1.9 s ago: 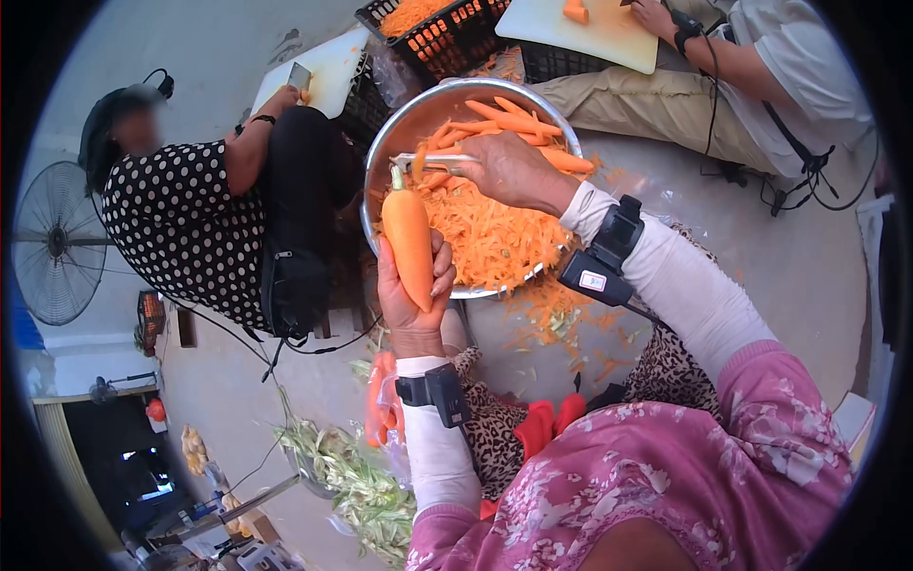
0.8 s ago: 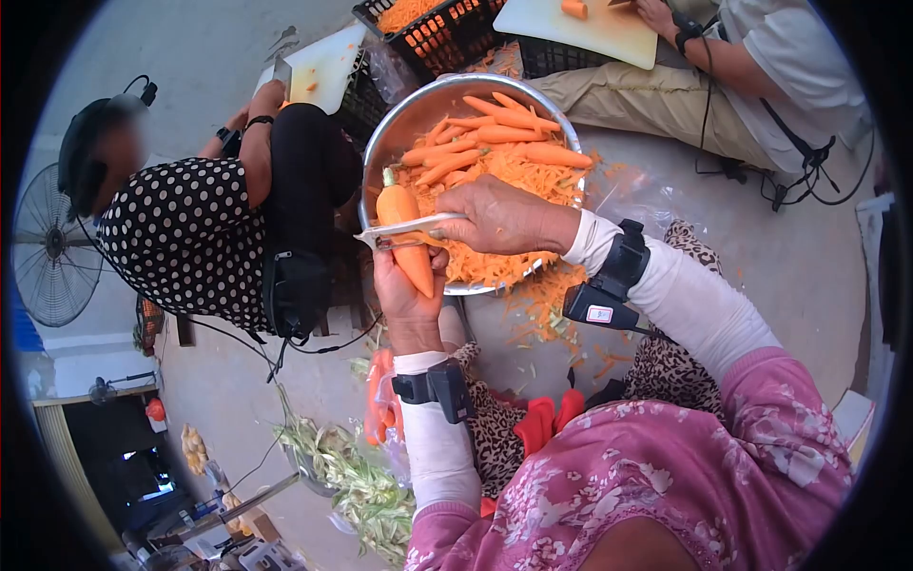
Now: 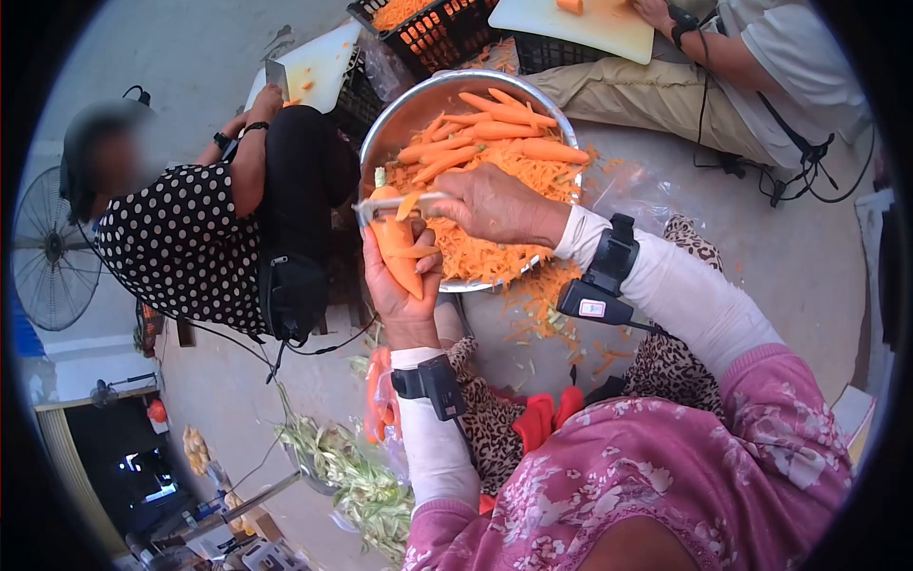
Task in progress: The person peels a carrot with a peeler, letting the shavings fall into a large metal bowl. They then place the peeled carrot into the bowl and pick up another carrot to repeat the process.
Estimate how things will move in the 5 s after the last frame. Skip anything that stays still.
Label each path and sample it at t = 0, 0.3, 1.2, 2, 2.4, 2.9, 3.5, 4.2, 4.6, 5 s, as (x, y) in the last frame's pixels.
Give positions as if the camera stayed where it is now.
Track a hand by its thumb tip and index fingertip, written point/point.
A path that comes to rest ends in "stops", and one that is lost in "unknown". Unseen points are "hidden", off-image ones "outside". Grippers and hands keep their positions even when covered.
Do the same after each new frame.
metal vegetable peeler: (399, 204) (406, 170) (415, 172) (424, 162) (433, 139) (399, 193) (415, 171) (412, 167) (405, 182) (410, 168)
left hand: (360, 232)/(397, 210) (361, 225)/(398, 204) (368, 226)/(411, 212) stops
right hand: (434, 212)/(442, 205) (436, 175)/(448, 176) (443, 178)/(451, 176) (450, 170)/(469, 170) (453, 156)/(461, 161) (435, 202)/(452, 194) (444, 190)/(458, 189) (445, 178)/(446, 173) (440, 194)/(450, 189) (446, 177)/(445, 167)

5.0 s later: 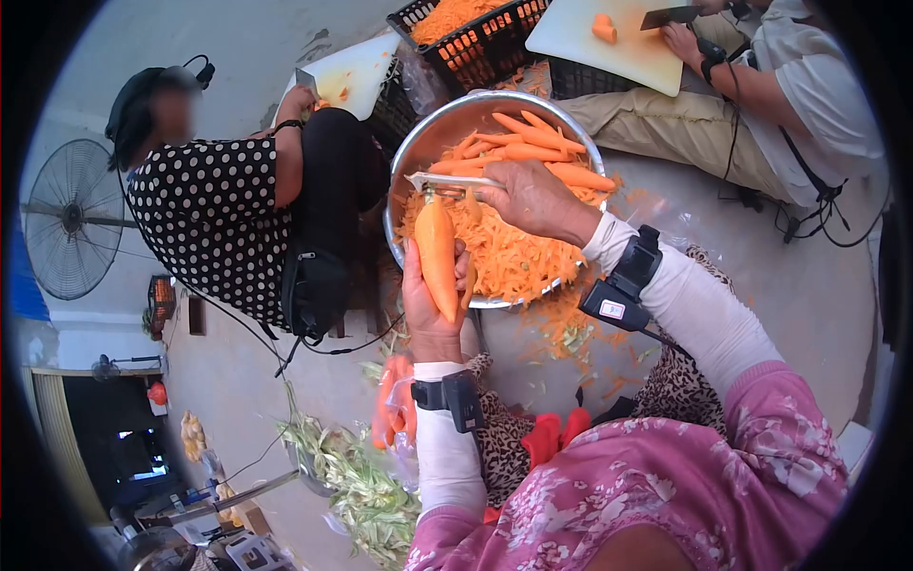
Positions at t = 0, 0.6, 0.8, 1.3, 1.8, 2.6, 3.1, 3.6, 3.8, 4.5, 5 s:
large carrot with green stem: (437, 254) (445, 254) (436, 252) (441, 254) (438, 254) (443, 258) (439, 250) (441, 243) (447, 241) (453, 225) (455, 226)
metal vegetable peeler: (449, 181) (457, 181) (455, 175) (452, 185) (442, 222) (460, 172) (444, 232) (442, 222) (449, 209) (458, 202) (458, 205)
left hand: (404, 239)/(447, 226) (412, 239)/(454, 231) (403, 242)/(445, 231) (405, 237)/(450, 231) (402, 238)/(442, 219) (407, 237)/(453, 228) (405, 236)/(440, 219) (411, 227)/(447, 212) (410, 223)/(453, 211) (418, 209)/(446, 193) (419, 212)/(447, 192)
right hand: (483, 193)/(482, 183) (479, 191)/(498, 189) (488, 192)/(497, 191) (483, 194)/(477, 186) (474, 230)/(483, 228) (486, 183)/(489, 181) (475, 236)/(492, 230) (483, 227)/(499, 215) (493, 214)/(507, 206) (500, 216)/(507, 208) (501, 220)/(507, 210)

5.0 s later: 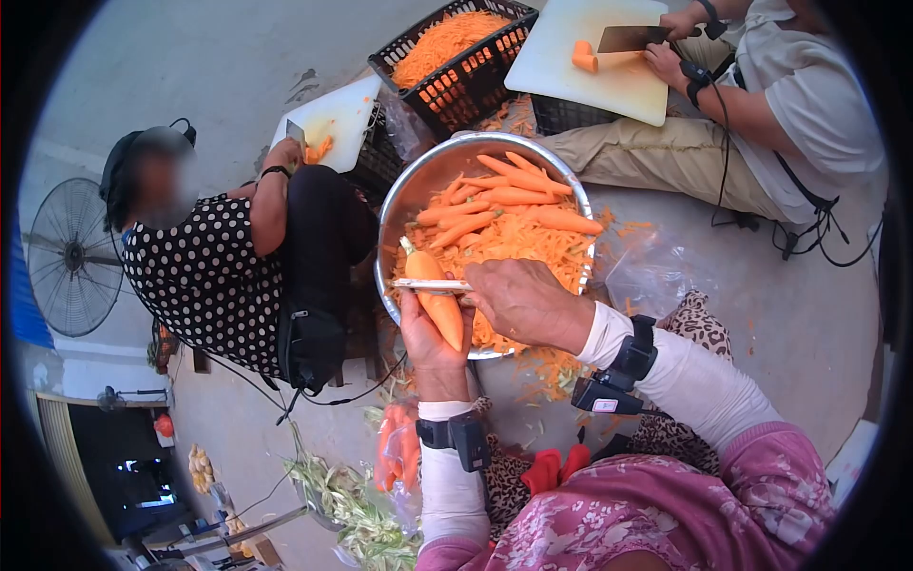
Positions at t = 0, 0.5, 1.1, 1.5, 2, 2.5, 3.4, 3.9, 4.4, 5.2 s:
large carrot with green stem: (435, 297) (446, 295) (444, 297) (439, 302) (439, 305) (438, 309) (428, 314) (428, 319) (428, 324) (426, 329)
metal vegetable peeler: (432, 285) (442, 286) (437, 290) (434, 296) (435, 301) (431, 301) (443, 245) (425, 313) (424, 287) (430, 269)
left hand: (399, 285)/(425, 262) (410, 283)/(438, 262) (408, 287)/(436, 265) (406, 290)/(434, 272) (412, 290)/(436, 273) (406, 293)/(433, 277) (397, 298)/(431, 282) (392, 304)/(422, 287) (393, 303)/(428, 288) (393, 305)/(434, 299)
right hand: (475, 299)/(481, 287) (481, 299)/(488, 288) (477, 304)/(485, 292) (475, 312)/(478, 300) (475, 316)/(478, 303) (472, 316)/(474, 301) (469, 262)/(482, 257) (464, 321)/(477, 309) (462, 304)/(475, 288) (466, 279)/(478, 268)

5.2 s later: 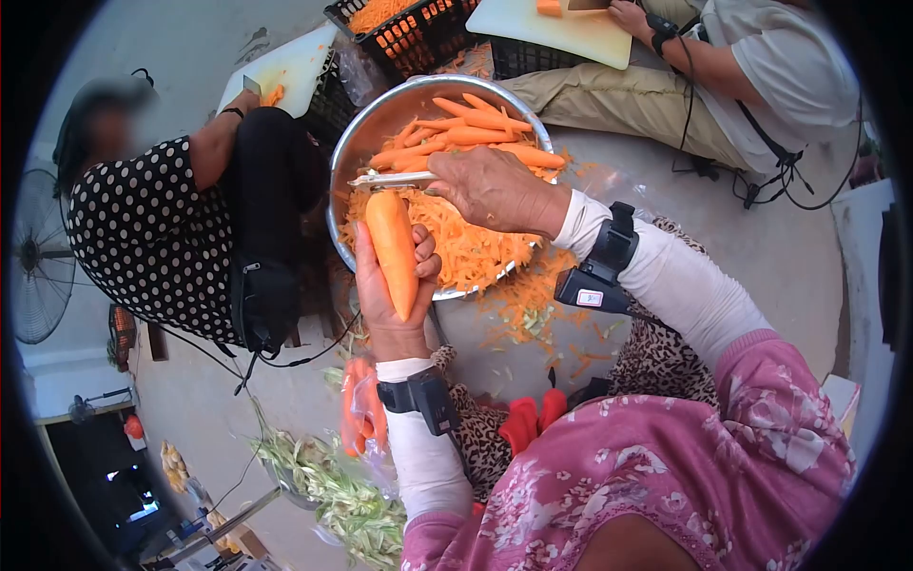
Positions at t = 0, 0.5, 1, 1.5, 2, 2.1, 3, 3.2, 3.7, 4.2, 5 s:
metal vegetable peeler: (395, 180) (422, 139) (391, 191) (388, 221) (405, 146) (390, 185) (392, 201) (394, 189) (396, 230) (397, 185) (395, 248)
left hand: (354, 225)/(400, 213) (352, 219)/(401, 196) (354, 223)/(396, 209) (348, 225)/(390, 207) (354, 225)/(392, 203) (351, 228)/(389, 206) (348, 228)/(392, 204) (352, 231)/(400, 204) (341, 234)/(392, 201) (350, 233)/(392, 206) (340, 238)/(381, 210)
right hand: (436, 188)/(447, 178) (444, 163)/(453, 177) (433, 203)/(447, 193) (428, 221)/(441, 214) (443, 161)/(452, 162) (436, 194)/(445, 189) (443, 204)/(453, 199) (442, 202)/(453, 196) (441, 234)/(452, 225) (441, 200)/(457, 194) (444, 251)/(454, 237)

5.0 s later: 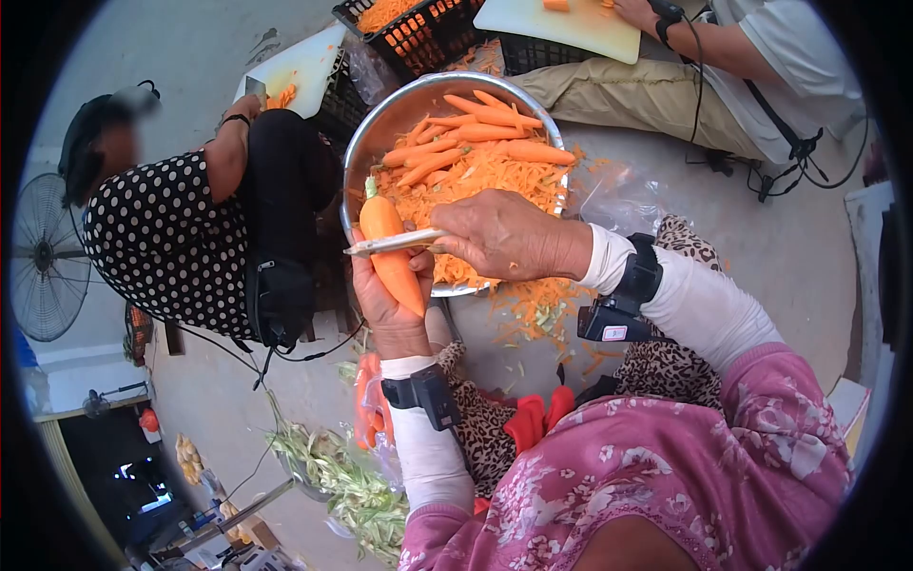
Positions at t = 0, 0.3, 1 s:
metal vegetable peeler: (395, 243) (392, 196) (432, 129)
right hand: (443, 246)/(454, 232) (436, 206)/(453, 196) (453, 153)/(457, 173)

